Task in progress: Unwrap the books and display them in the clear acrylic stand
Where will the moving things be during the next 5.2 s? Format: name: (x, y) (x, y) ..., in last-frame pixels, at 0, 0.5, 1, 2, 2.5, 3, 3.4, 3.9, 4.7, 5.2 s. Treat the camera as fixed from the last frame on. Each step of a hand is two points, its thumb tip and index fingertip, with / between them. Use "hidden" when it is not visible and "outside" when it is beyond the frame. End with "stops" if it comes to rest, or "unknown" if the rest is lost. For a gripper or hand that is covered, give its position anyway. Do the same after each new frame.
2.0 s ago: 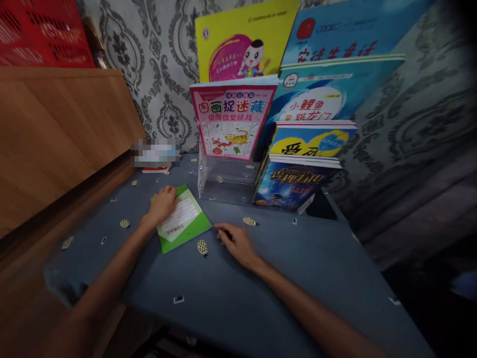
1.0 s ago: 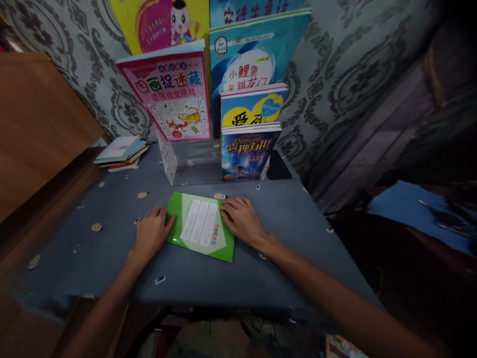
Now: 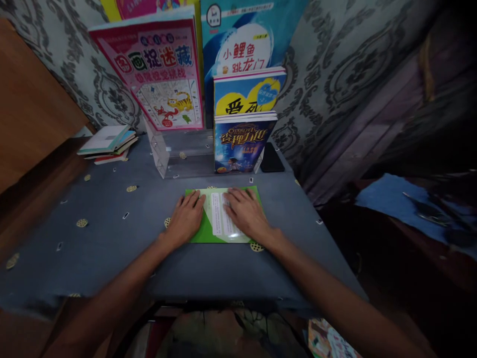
green picture book: (221, 214) (223, 213) (223, 215) (223, 219) (224, 226) stops
left hand: (200, 207)/(205, 197) (200, 208)/(206, 197) (202, 208)/(205, 197) (203, 237)/(215, 223) (192, 221)/(200, 209) (198, 208)/(202, 200) (196, 202)/(202, 195) (196, 202)/(202, 196) (197, 202)/(202, 196) (206, 198)/(210, 192)
right hand: (225, 204)/(220, 197) (219, 210)/(214, 198) (244, 199)/(237, 190) (257, 204)/(250, 206) (258, 240)/(254, 245) (251, 225)/(250, 230) (197, 201)/(191, 190) (189, 192)/(187, 186) (228, 188)/(222, 183) (249, 173)/(237, 175)

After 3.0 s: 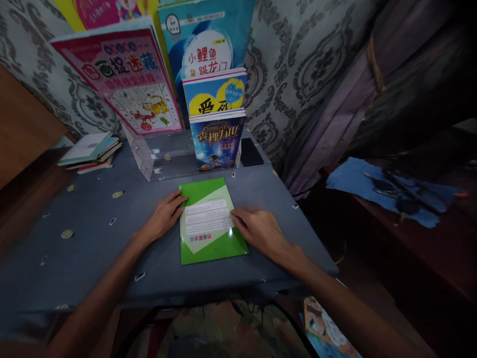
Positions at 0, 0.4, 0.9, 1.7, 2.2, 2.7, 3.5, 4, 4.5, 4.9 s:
left hand: (183, 206)/(187, 199) (181, 201)/(188, 193) (181, 201)/(187, 195) (182, 201)/(188, 195) (190, 196)/(195, 190) (221, 189)/(227, 182) (223, 190)/(228, 185) (226, 195)/(230, 191) (228, 202)/(234, 195) (227, 204)/(233, 195)
right hand: (233, 216)/(233, 221) (180, 199)/(175, 189) (174, 192)/(172, 186) (211, 184)/(206, 180) (228, 168)/(219, 171) (230, 166)/(220, 171) (228, 170)/(222, 177) (227, 170)/(222, 180) (230, 172)/(222, 181) (231, 176)/(223, 185)

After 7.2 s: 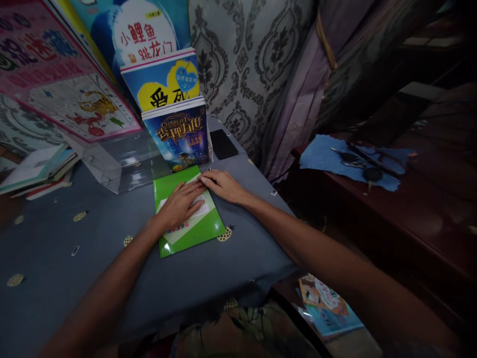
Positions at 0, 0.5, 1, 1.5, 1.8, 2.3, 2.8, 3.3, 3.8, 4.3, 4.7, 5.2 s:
left hand: (203, 201)/(208, 187) (201, 199)/(208, 193) (201, 205)/(212, 198) (205, 210)/(215, 205) (207, 212)/(216, 205) (208, 218)/(218, 213) (211, 224)/(218, 219) (213, 236)/(222, 230) (214, 247)/(222, 238) (212, 260)/(213, 238) (199, 270)/(196, 247) (171, 283)/(174, 255)
right hand: (201, 178)/(200, 185) (203, 177)/(203, 187) (203, 178)/(205, 189) (203, 177)/(207, 191) (202, 178)/(208, 192) (200, 183)/(207, 195) (200, 189)/(210, 203) (214, 212)/(217, 222) (220, 224)/(218, 232) (223, 254)/(212, 241) (222, 260)/(212, 247) (176, 292)/(159, 269)

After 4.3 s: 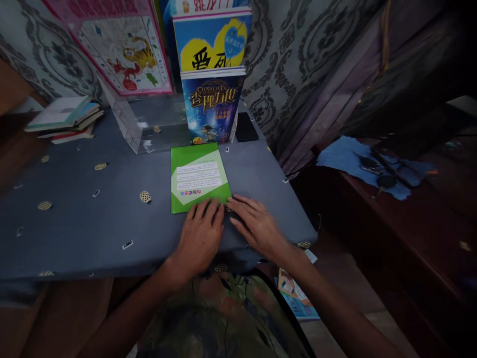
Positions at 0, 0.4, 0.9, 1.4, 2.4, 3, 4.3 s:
green picture book: (198, 177) (197, 175) (198, 174) (198, 174) (203, 172) (206, 168) (192, 183)
left hand: (219, 222)/(223, 205) (207, 227)/(206, 209) (180, 232)/(186, 212) (184, 227)/(186, 211) (166, 195)/(180, 175) (181, 173)/(185, 170) (168, 167)/(166, 166)
right hand: (231, 218)/(222, 207) (229, 222)/(221, 212) (185, 239)/(173, 218) (218, 224)/(206, 210) (223, 213)/(217, 194) (236, 200)/(226, 187) (212, 182)/(211, 178)

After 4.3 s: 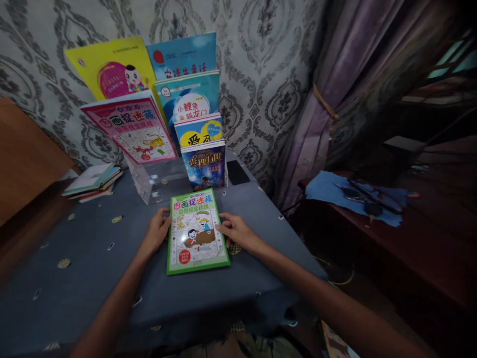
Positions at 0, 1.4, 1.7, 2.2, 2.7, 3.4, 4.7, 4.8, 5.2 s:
left hand: (174, 216)/(173, 214) (181, 212)/(188, 202) (181, 210)/(187, 204) (183, 207)/(191, 202) (197, 202)/(207, 198) (205, 203)/(216, 200) (205, 216)/(221, 213) (206, 216)/(222, 215) (206, 220)/(221, 218)
right hand: (213, 226)/(212, 222) (189, 217)/(187, 206) (190, 218)/(188, 207) (209, 205)/(203, 200) (217, 193)/(211, 190) (217, 199)/(211, 196) (220, 211)/(212, 208) (218, 211)/(212, 210) (216, 213)/(212, 216)

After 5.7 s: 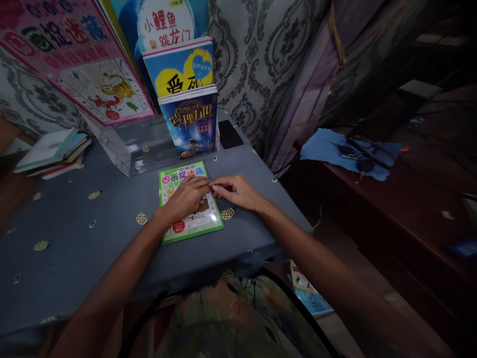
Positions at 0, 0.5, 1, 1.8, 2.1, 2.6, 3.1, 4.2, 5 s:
green picture book: (188, 200) (188, 200) (187, 200) (186, 201) (186, 201) (188, 199) (166, 209) stops
left hand: (201, 195)/(214, 193) (205, 201)/(218, 202) (205, 211)/(220, 209) (187, 253)/(206, 239) (159, 260)/(178, 242) (184, 212)/(183, 199) (180, 197)/(170, 195) (180, 192)/(179, 204) (175, 234)/(179, 213)
right hand: (210, 188)/(207, 193) (213, 196)/(209, 202) (219, 212)/(214, 216) (224, 225)/(215, 227) (223, 223)/(215, 225) (209, 166)/(202, 163) (188, 186)/(185, 188) (202, 165)/(197, 167) (193, 184)/(188, 185)

